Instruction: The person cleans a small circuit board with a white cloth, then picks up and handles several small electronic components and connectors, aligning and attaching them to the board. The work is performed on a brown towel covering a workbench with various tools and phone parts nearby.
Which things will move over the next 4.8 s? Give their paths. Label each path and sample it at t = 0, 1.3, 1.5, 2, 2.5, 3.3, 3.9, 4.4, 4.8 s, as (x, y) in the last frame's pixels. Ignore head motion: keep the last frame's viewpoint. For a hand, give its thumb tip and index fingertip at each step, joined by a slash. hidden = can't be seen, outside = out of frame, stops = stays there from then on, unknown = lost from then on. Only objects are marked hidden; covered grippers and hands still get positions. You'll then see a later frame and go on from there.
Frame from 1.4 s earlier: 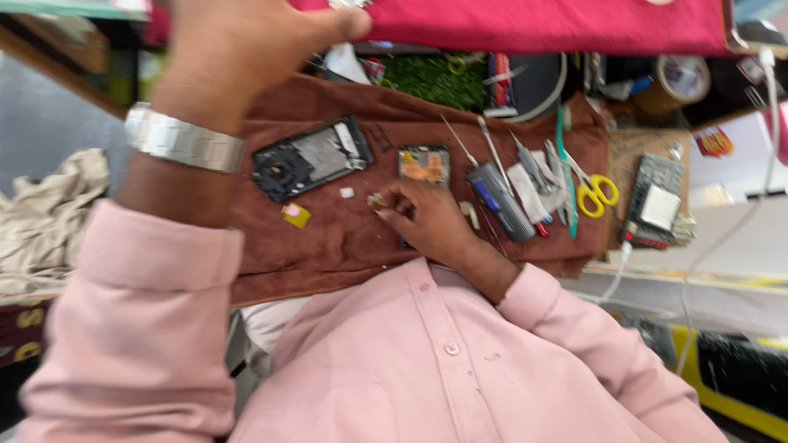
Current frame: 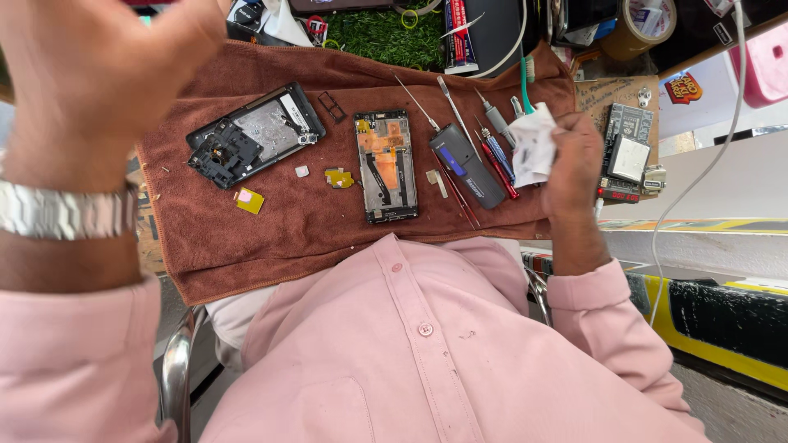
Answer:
small phone circuit board: hidden (361, 242) (367, 250) (370, 250) (365, 254) (370, 249) (358, 243) (354, 239) (347, 219)
small white cleaning cloth: (532, 146) (389, 233) (382, 233) (379, 227) (360, 233) (389, 219) (383, 231) (374, 232) (390, 218)
left hand: (176, 32)/outside (326, 199)/(376, 200) (329, 203)/(387, 213) (328, 202)/(383, 213) (331, 204)/(384, 217) (328, 203)/(378, 212) (288, 205)/(370, 206) (291, 200)/(357, 199) (334, 210)/(331, 180)
right hand: (559, 127)/(553, 129) (404, 240)/(401, 223) (390, 238)/(388, 227) (392, 234)/(389, 222) (378, 240)/(369, 229) (400, 228)/(393, 216) (401, 231)/(396, 225) (393, 236)/(383, 229) (409, 218)/(402, 210)

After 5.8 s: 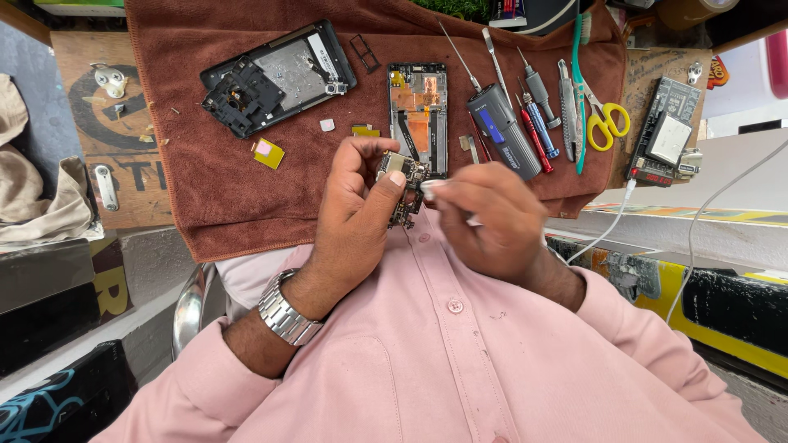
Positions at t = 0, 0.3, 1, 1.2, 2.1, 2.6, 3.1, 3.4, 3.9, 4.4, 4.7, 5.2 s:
small phone circuit board: (404, 188) (405, 192) (393, 162) (406, 172) (408, 182) (398, 169) (405, 180) (415, 189) (408, 186) (422, 173) (428, 170) (440, 193)
small white cleaning cloth: (431, 190) (425, 178) (449, 176) (429, 177) (435, 166) (443, 171) (437, 177) (440, 177) (474, 174) (474, 175) (472, 176) (455, 163)
left hand: (396, 173)/(395, 150) (400, 177)/(401, 153) (392, 180)/(390, 135) (408, 184)/(418, 139) (417, 200)/(416, 154) (398, 180)/(400, 139) (409, 193)/(419, 158) (422, 198)/(436, 179) (409, 181)/(413, 163) (424, 211)/(418, 171) (425, 196)/(415, 162) (435, 220)/(444, 160)
right hand: (442, 193)/(445, 185) (442, 180)/(442, 170) (458, 181)/(465, 168) (441, 188)/(437, 172) (438, 183)/(438, 167) (450, 177)/(450, 165) (444, 187)/(444, 173) (449, 185)/(449, 169) (484, 172)/(486, 158) (483, 172)/(487, 162) (481, 173)/(484, 164) (462, 170)/(462, 160)

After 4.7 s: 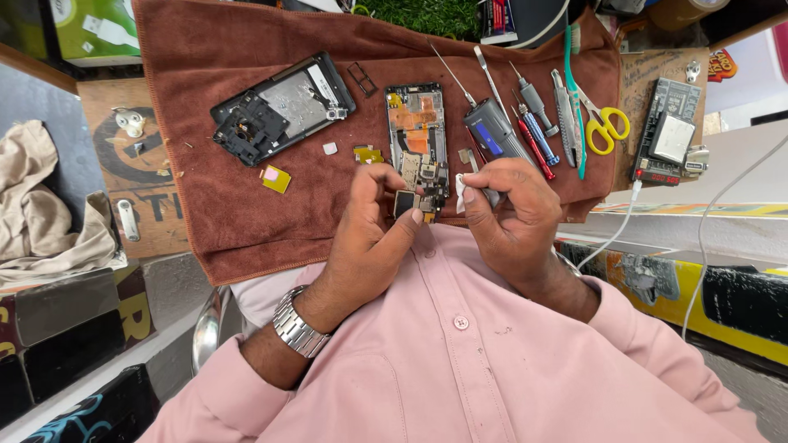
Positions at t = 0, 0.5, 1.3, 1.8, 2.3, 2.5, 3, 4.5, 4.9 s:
small phone circuit board: (420, 187) (433, 208) (423, 196) (400, 187) (400, 180) (406, 190) (408, 192) (423, 216) (428, 213)
small white cleaning cloth: (462, 191) (444, 180) (435, 179) (436, 190) (420, 199) (434, 194) (451, 183) (443, 202) (444, 200)
left hand: (418, 212)/(406, 180) (429, 235)/(434, 177) (422, 226)/(418, 166) (386, 183)/(373, 166) (392, 191)/(373, 156) (402, 196)/(392, 157) (403, 199)/(393, 162) (421, 219)/(428, 180) (419, 216)/(429, 178)
right hand: (470, 188)/(473, 178) (451, 186)/(450, 177) (440, 191)/(437, 181) (444, 196)/(443, 183) (428, 213)/(422, 202) (440, 198)/(439, 188) (460, 182)/(460, 174) (443, 192)/(435, 189) (448, 190)/(435, 188)

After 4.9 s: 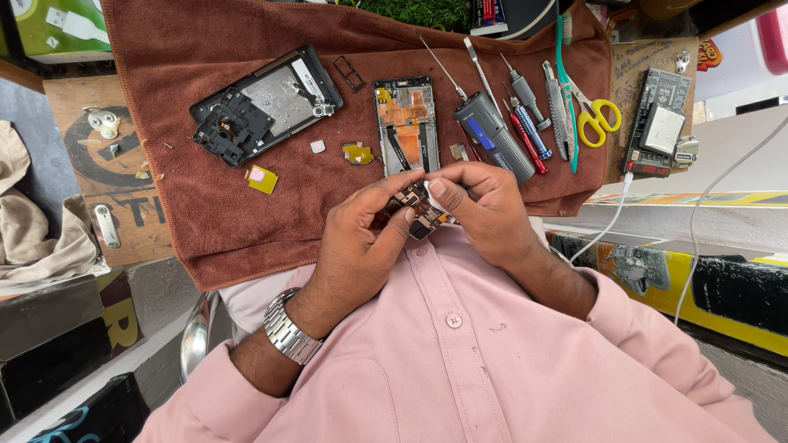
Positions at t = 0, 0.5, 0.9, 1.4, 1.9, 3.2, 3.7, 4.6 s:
small phone circuit board: (419, 209) (423, 210) (414, 205) (412, 187) (421, 190) (425, 210) (420, 200) (406, 186)
small white cleaning cloth: (435, 194) (447, 195) (442, 195) (475, 180) (447, 192) (441, 195) (476, 168) (478, 169)
left hand: (410, 213)/(419, 173) (409, 213)/(419, 176) (406, 207)/(389, 161) (393, 222)/(397, 219) (389, 225)/(400, 201) (417, 220)/(423, 199) (406, 206)/(409, 186) (389, 192)/(392, 174)
right hand: (439, 185)/(425, 183) (449, 179)/(434, 181) (442, 180)/(432, 194) (481, 159)/(467, 151) (445, 188)/(438, 162) (439, 194)/(433, 183) (493, 152)/(478, 140) (481, 150)/(475, 145)

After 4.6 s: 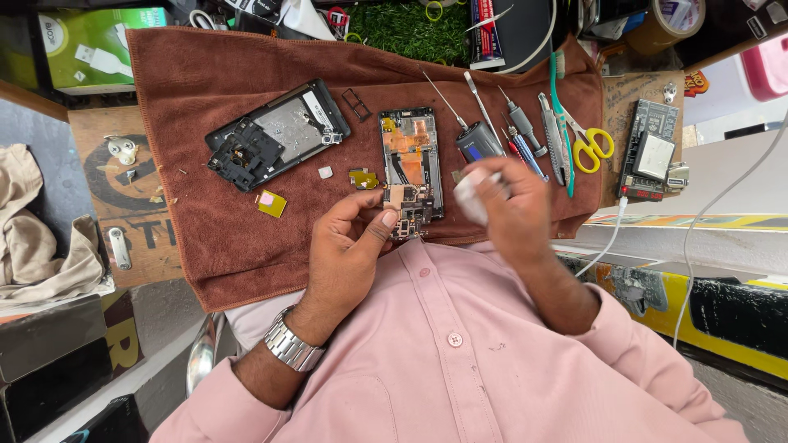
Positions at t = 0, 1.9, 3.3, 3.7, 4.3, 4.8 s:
small phone circuit board: (408, 210) hidden hidden outside (395, 206) (403, 215)
small white cleaning cloth: (475, 194) (490, 150) stops
left hand: (391, 216)/(394, 199) (378, 217)/(375, 202) (382, 223)/(380, 208) (382, 222)/(380, 207) (375, 200)/(401, 194) (404, 235)/(410, 200)
right hand: (478, 177)/(472, 172) outside unknown

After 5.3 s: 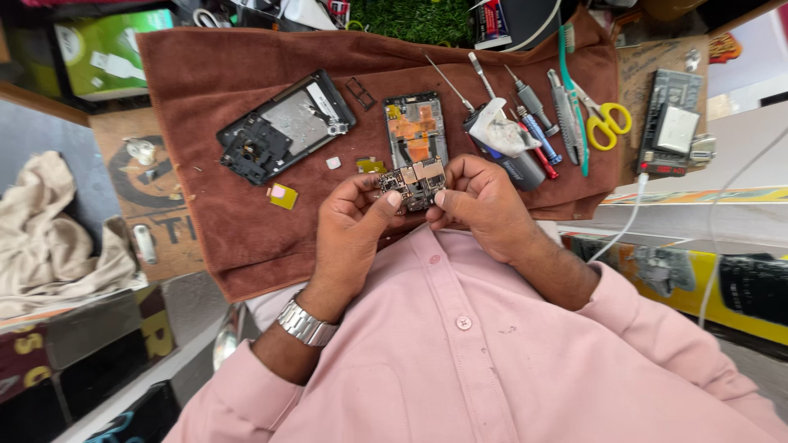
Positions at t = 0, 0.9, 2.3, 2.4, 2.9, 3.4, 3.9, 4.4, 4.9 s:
small phone circuit board: (412, 187) (403, 195) (405, 190) (409, 193) (421, 194) (432, 190) (436, 186) stops
left hand: (393, 196)/(390, 179) (386, 195)/(388, 185) (395, 191)/(391, 183) (399, 194)/(394, 181) (404, 192)/(403, 179) (397, 192)/(406, 180) (398, 191)/(400, 183) (400, 195)/(401, 186) (403, 194)/(405, 191)
right hand: (440, 193)/(441, 186) (515, 117)/(530, 43) unknown

